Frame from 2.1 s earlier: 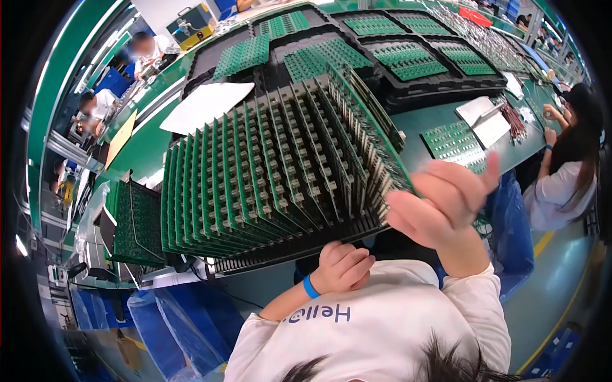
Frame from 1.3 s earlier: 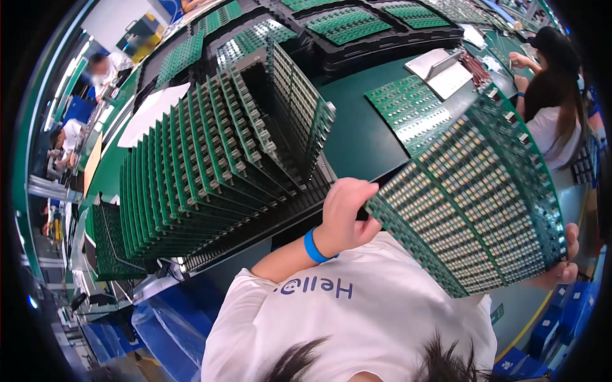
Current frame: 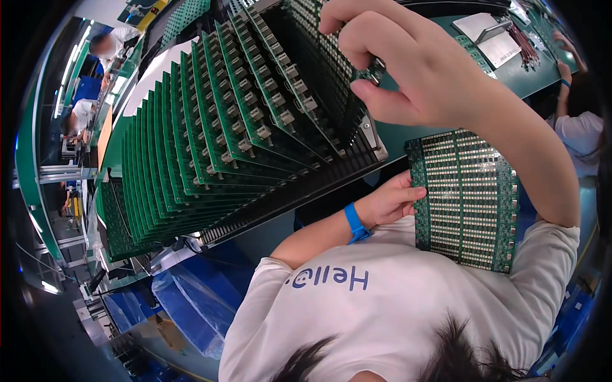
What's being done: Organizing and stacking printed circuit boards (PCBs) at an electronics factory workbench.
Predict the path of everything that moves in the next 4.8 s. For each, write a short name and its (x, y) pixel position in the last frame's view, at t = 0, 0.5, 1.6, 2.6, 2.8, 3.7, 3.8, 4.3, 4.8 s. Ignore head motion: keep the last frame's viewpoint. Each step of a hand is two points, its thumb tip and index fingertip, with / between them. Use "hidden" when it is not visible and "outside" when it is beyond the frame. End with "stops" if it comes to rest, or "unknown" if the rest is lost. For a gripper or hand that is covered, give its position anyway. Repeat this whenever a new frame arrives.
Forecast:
green PCB panel with LED rows and edge connectors: (463, 199) (466, 207) (470, 184) (449, 199) stops
left hand: (431, 189)/(446, 172) (434, 188)/(450, 169) (437, 179)/(447, 156) (421, 187)/(436, 189) (420, 190)/(433, 187) (408, 204)/(410, 201) (408, 203)/(410, 200) (409, 204)/(412, 202) (414, 201)/(422, 197)
right hand: (380, 97)/(368, 52) (402, 95)/(387, 68) unknown

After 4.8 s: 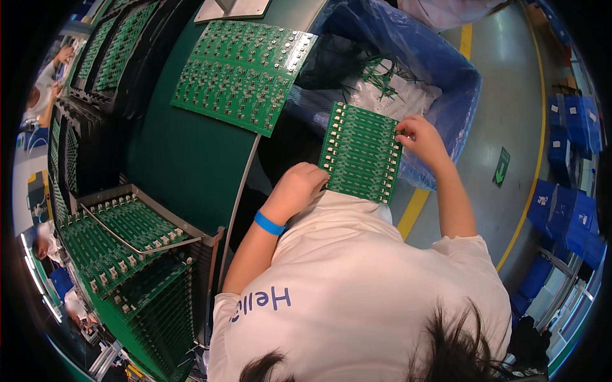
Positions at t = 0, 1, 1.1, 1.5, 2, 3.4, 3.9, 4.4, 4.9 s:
left hand: (330, 181)/(334, 172) (329, 174)/(329, 172) (329, 173)/(330, 171) (331, 159)/(332, 149) (329, 166)/(333, 160) (327, 151)/(329, 150) (331, 137)/(333, 130) stops
right hand: (406, 134)/(406, 128) (404, 136)/(405, 132) (405, 136)/(406, 132) (406, 135)/(409, 129) (401, 144)/(404, 140) (396, 147)/(400, 142) (395, 158)/(398, 150) (396, 160)/(397, 152) (400, 151)/(401, 141)

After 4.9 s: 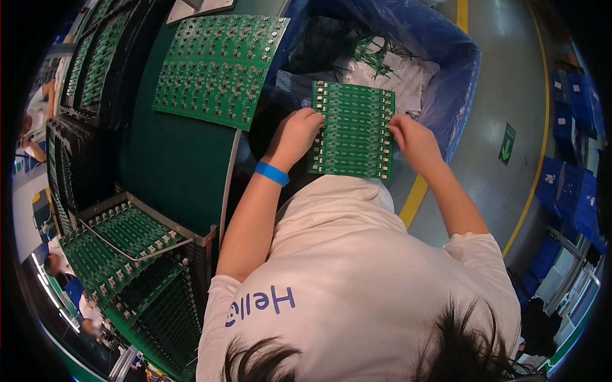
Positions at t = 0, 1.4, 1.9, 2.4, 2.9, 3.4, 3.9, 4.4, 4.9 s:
green PCB panel with LED rows and edge connectors: (352, 129) (348, 128) (344, 126) (342, 115) (352, 130) (353, 129) (354, 129) (349, 130) (344, 131)
left hand: (328, 122)/(328, 117) (326, 111)/(325, 100) (319, 103)/(317, 101) (317, 96)/(320, 94) (323, 107)/(327, 105) (325, 107)/(327, 103) (327, 104)/(325, 102) (325, 102)/(323, 97) (323, 112)/(323, 101)
right hand: (401, 130)/(401, 119) (395, 146)/(397, 140) (389, 155)/(391, 143) (388, 145)/(390, 138) (398, 158)/(399, 153) (399, 159)/(402, 153) (417, 129)/(425, 116) (393, 171)/(394, 166) (399, 152)/(403, 145)

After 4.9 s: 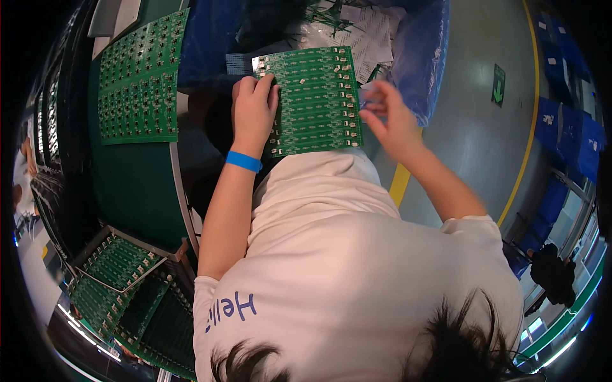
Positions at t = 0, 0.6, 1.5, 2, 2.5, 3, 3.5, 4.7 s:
green PCB panel with LED rows and edge connectors: (309, 100) (305, 99) (311, 98) (313, 98) (318, 97) (317, 96) (318, 93) (324, 76)
left hand: (282, 86)/(280, 75) (273, 87)/(272, 76) (279, 86)/(278, 75) (281, 85)/(281, 74) (289, 83)/(287, 73) (281, 81)/(281, 68) (278, 71)/(279, 63) (303, 86)/(289, 64)
right hand: (372, 110)/(375, 102) (370, 159)/(369, 154) (394, 162)/(390, 144) (392, 161)/(386, 150) (386, 153)/(382, 146) (373, 138)/(374, 130) (372, 137)/(374, 132) (364, 72)/(363, 65)

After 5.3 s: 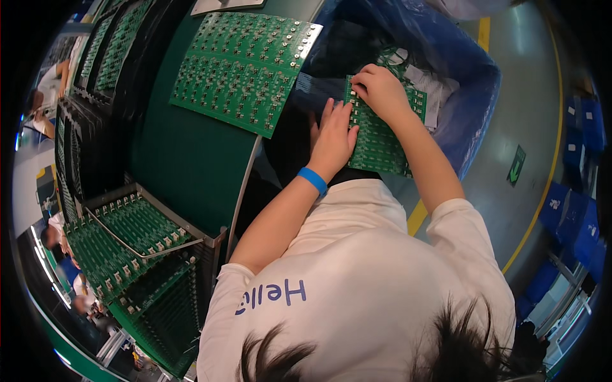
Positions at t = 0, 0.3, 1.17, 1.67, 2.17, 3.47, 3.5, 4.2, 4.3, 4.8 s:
green PCB panel with LED rows and edge connectors: (384, 129) (384, 128) (375, 116) (373, 139) (416, 105) outside outside outside outside outside
left hand: (363, 127)/(357, 104) (363, 127)/(356, 104) (361, 114)/(345, 88) (361, 147)/(339, 119) (348, 183)/(351, 172) (304, 173)/(312, 162) (304, 173)/(312, 162) (307, 159)/(313, 148) (308, 160)/(314, 150) (307, 164)/(313, 155)
right hand: (362, 84)/(362, 78) (365, 75)/(371, 67) (393, 198)/(386, 200) (381, 169)/(367, 157) (404, 137)/(385, 126) outside outside outside outside outside

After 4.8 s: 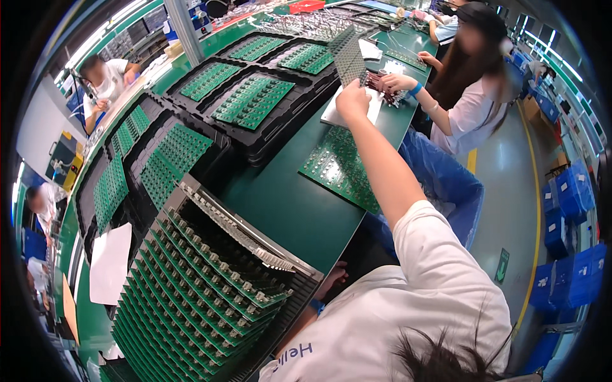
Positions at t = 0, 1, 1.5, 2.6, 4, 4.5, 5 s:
green PCB panel with LED rows and edge connectors: (348, 57) (399, 73) (408, 85) (388, 75) (395, 77) (441, 156) (452, 184)
left hand: (347, 261)/(350, 256) (347, 266)/(351, 262) (347, 267)/(351, 264) (346, 264)/(348, 261) (346, 266)/(347, 260) (411, 243)/(400, 211) (419, 196)/(405, 196)
right hand: (354, 87)/(365, 82) (391, 81)/(379, 87) (410, 110)/(394, 110) (400, 87)/(383, 87) (412, 99)/(387, 87) (459, 187)/(449, 182) (463, 212)/(454, 203)

